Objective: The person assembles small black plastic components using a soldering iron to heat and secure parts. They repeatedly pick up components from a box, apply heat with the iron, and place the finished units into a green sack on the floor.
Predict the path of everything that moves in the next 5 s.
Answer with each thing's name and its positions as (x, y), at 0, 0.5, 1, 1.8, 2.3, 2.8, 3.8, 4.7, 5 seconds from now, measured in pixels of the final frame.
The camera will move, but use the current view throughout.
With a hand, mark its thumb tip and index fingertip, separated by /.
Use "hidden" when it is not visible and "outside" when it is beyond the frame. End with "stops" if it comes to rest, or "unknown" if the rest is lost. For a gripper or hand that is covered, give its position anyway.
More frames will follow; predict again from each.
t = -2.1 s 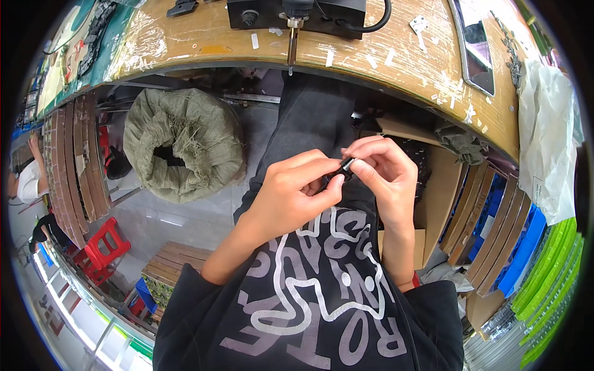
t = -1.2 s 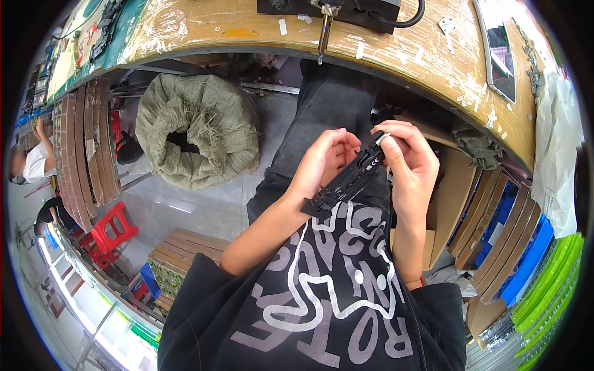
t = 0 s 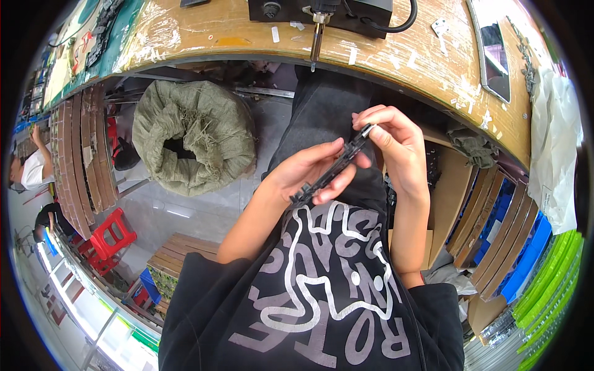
black plastic toy car chassis: (332, 170) (306, 168) (304, 134) (307, 134) (306, 134) (307, 126) (308, 129) (309, 134) (310, 128)
left hand: (337, 138)/(366, 161) (319, 136)/(332, 126) (303, 99)/(302, 90) (308, 99)/(306, 86) (315, 106)/(308, 85) (314, 96)/(308, 79) (316, 96)/(309, 82) (316, 102)/(310, 87) (320, 97)/(313, 83)
right hand: (370, 130)/(364, 124) (348, 128)/(339, 115) (320, 163)/(319, 139) (324, 163)/(324, 134) (320, 163)/(321, 137) (323, 154)/(322, 130) (329, 154)/(325, 128) (325, 160)/(323, 135) (330, 155)/(326, 128)

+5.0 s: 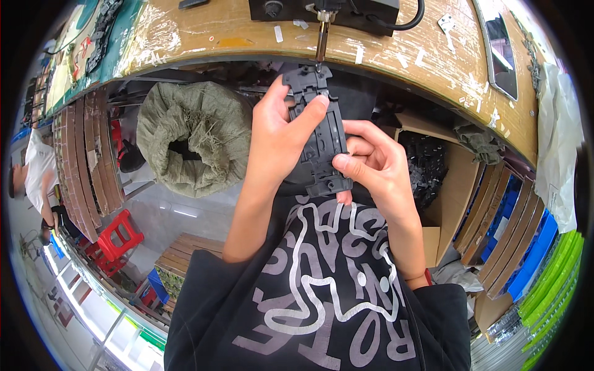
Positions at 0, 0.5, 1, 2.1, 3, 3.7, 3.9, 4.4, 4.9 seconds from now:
black plastic toy car chassis: (317, 131) (429, 148) (427, 179) hidden hidden hidden hidden hidden hidden
black plastic toy car chassis: hidden outside outside outside (232, 97) (375, 174) (376, 180) (372, 180) (363, 177)
small silver metal piece: hidden hidden hidden hidden (486, 125) (424, 158) (422, 158) (411, 157) (398, 153)
left hand: (327, 99)/(319, 85) (158, 56)/(177, 59) (132, 7)/outside outside (275, 97)/(279, 84) (367, 200)/(361, 178) (366, 204)/(361, 184) (363, 201)/(358, 184) (356, 184)/(351, 169)
right hand: (338, 158)/(334, 131) (428, 149)/(430, 149) (433, 176)/(433, 182) (522, 42)/(522, 40) (486, 131)/(500, 123) (430, 164)/(439, 150) (426, 160)/(433, 152) (418, 158)/(425, 153) (402, 154)/(399, 146)

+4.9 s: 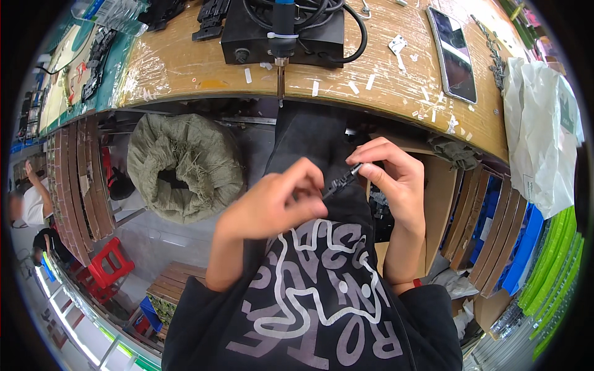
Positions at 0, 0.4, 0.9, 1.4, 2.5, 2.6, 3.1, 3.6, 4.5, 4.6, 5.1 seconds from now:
black plastic toy car chassis: (327, 193) (291, 211) (287, 167) (286, 162) (285, 158) (285, 159) (285, 159) (284, 156) (411, 187) hidden hidden
black plastic toy car chassis: (213, 19) (213, 19) (213, 19) (213, 19) (213, 19) (213, 19) (213, 19) (213, 19) (213, 19) (210, 10) (191, 9)
left hand: (321, 200)/(317, 187) (310, 184)/(326, 187) (283, 128)/(284, 125) (279, 124)/(280, 121) (275, 121)/(278, 111) (275, 120)/(277, 111) (275, 120)/(277, 113) (274, 116)/(277, 112) (204, 21)/(186, 21) (216, 15)/(192, 10) (192, 17)/(189, 13)
right hand: (360, 169)/(357, 162) (333, 185)/(326, 181) (308, 175)/(306, 162) (309, 171)/(305, 157) (308, 165)/(304, 153) (307, 165)/(304, 153) (307, 163)/(304, 152) (305, 161)/(303, 151) (409, 187)/(413, 186) (412, 189)/(416, 189) (498, 112)/(502, 105)

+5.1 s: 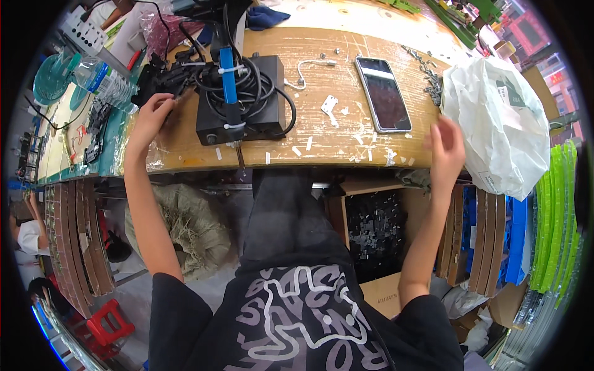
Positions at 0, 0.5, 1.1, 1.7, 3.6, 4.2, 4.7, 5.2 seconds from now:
black plastic toy car chassis: (173, 95) (148, 122) (162, 147) (184, 203) (276, 250) (253, 237) (252, 216) (251, 216)
small silver metal piece: hidden hidden (416, 85) (422, 112) (297, 222) hidden hidden hidden
left hand: (175, 102)/(172, 96) (160, 131)/(151, 117) (171, 142)/(164, 136) (203, 206)/(191, 191) (278, 252)/(283, 242) (260, 212)/(264, 202) (256, 190)/(251, 185) (255, 191)/(251, 185)
right hand: (437, 128)/(439, 120) (414, 60)/(413, 61) (418, 84)/(417, 79) (423, 119)/(424, 112) (301, 219)/(296, 216) (276, 208)/(275, 191) (268, 228)/(268, 211) (269, 228)/(267, 211)

